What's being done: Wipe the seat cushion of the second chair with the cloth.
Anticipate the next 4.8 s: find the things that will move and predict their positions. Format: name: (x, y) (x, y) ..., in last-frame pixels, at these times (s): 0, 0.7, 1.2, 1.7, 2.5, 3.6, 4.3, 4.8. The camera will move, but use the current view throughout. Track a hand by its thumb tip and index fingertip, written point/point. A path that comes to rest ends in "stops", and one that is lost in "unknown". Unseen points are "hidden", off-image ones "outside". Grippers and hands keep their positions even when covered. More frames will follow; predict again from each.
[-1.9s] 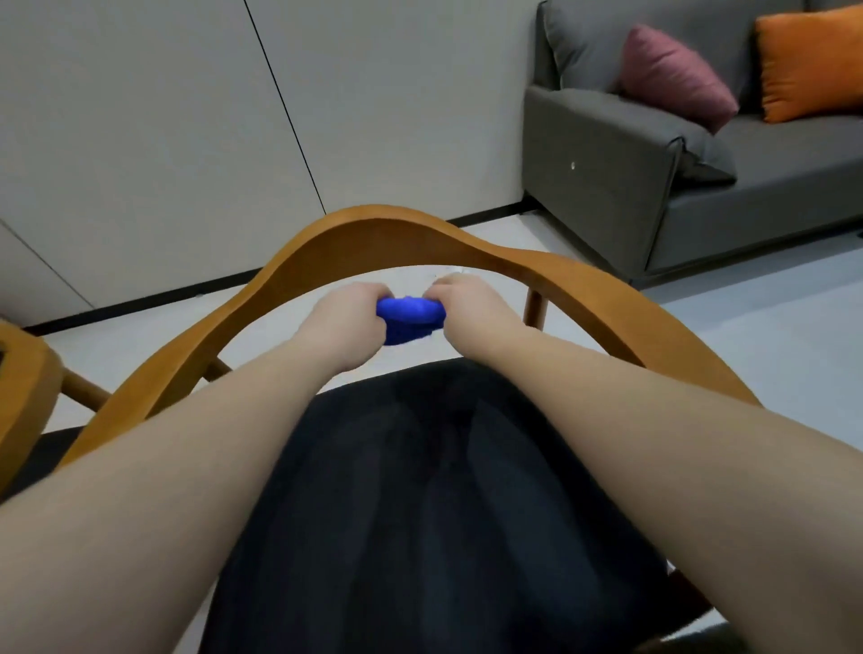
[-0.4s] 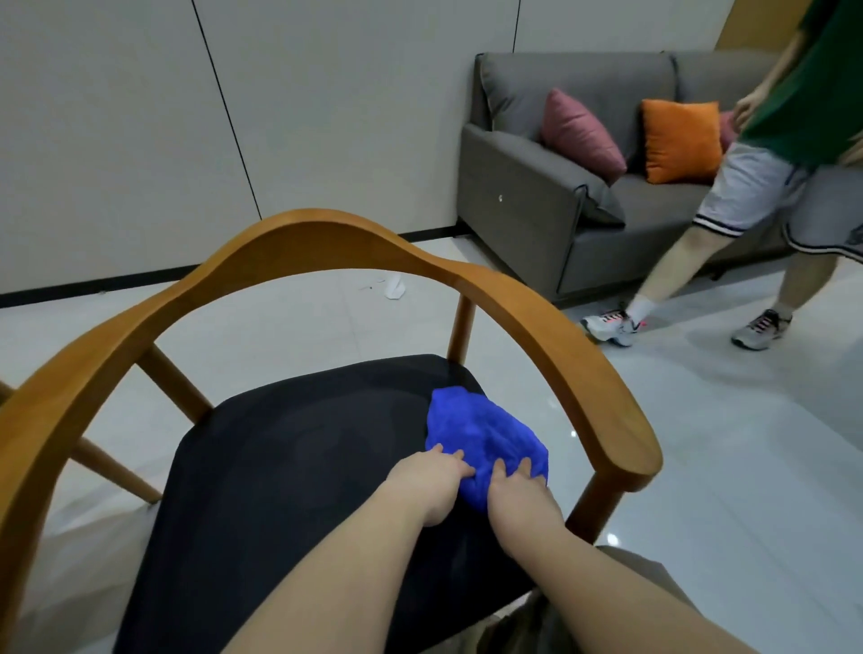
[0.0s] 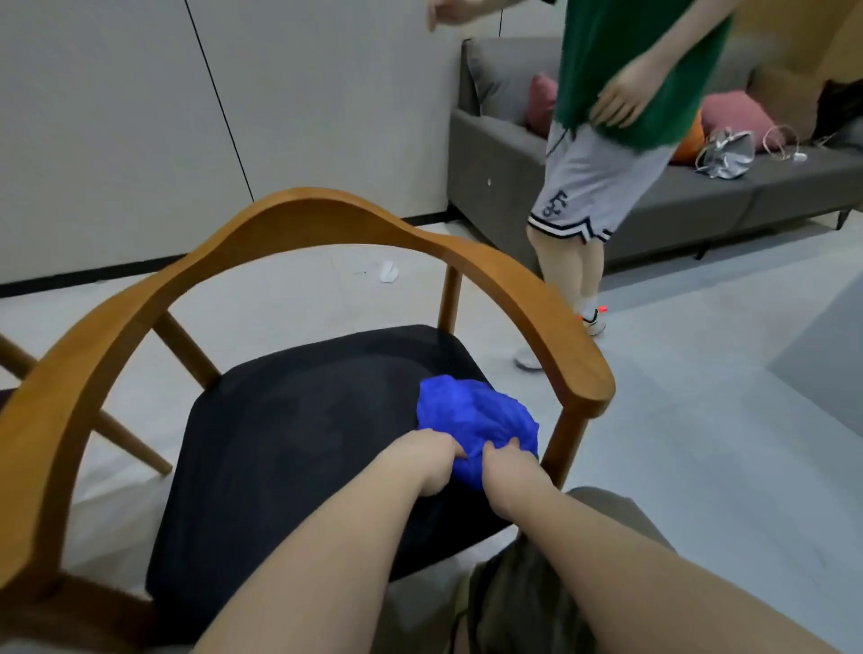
blue cloth: (475, 423) (443, 486) (324, 539) (292, 449) (265, 368) (281, 498) (257, 544) (218, 275)
left hand: (437, 461)/(465, 454) (365, 521)/(402, 511) (238, 588)/(276, 579) (269, 465)/(274, 439) (240, 408)/(258, 377) (258, 573)/(277, 547) (209, 522)/(249, 523) (173, 274)/(188, 258)
right hand: (501, 485)/(495, 432) (434, 569)/(430, 543) (315, 623)/(311, 622) (326, 403)/(300, 422) (304, 389)/(278, 377) (342, 538)/(309, 527) (339, 489)/(313, 504) (259, 289)/(223, 276)

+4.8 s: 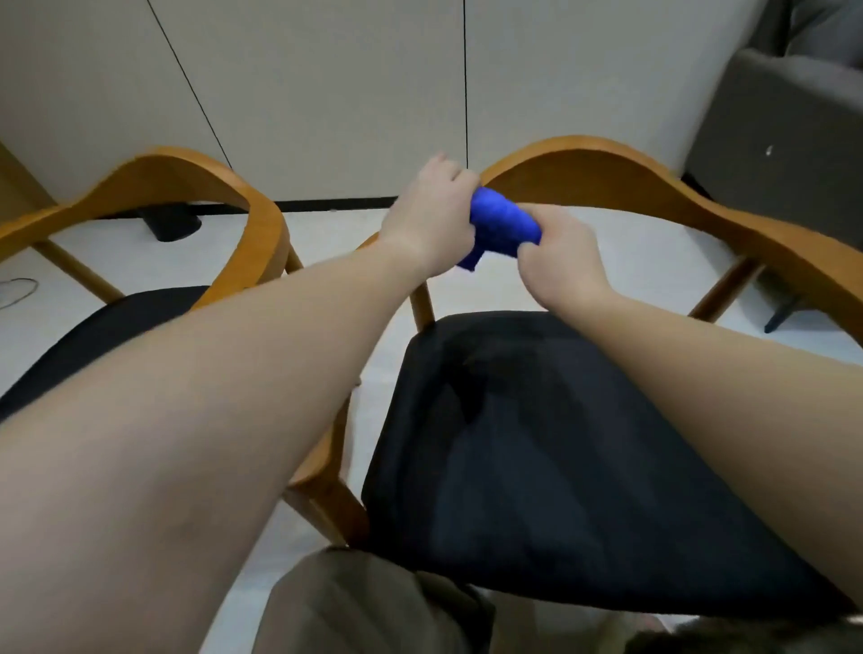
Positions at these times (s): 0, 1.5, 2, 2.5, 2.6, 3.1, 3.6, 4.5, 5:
blue cloth: (499, 225) hidden (638, 503) (710, 521) (688, 466) (566, 236) (547, 328) (575, 471) (609, 619)

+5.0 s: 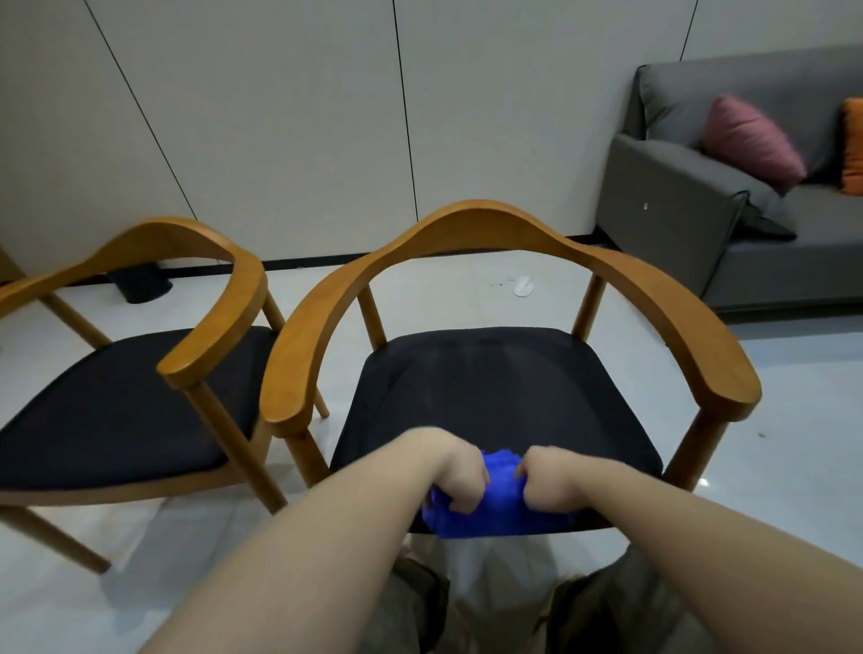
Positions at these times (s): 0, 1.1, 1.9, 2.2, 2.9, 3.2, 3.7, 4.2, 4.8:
blue cloth: (496, 499) (502, 348) (458, 372) (394, 376) (517, 381) (590, 400) (409, 436) (486, 491) (595, 480)
left hand: (454, 505)/(471, 503) (489, 337)/(490, 330) (448, 349)/(438, 329) (385, 349)/(373, 344) (501, 353)/(491, 353) (566, 377)/(564, 368) (388, 411)/(387, 400) (457, 461)/(457, 450) (568, 459)/(562, 456)
right hand: (538, 490)/(524, 508) (526, 308)/(541, 298) (474, 342)/(475, 332) (415, 348)/(412, 344) (531, 350)/(526, 342) (598, 367)/(613, 371) (432, 400)/(432, 388) (507, 452)/(494, 421) (603, 460)/(599, 452)

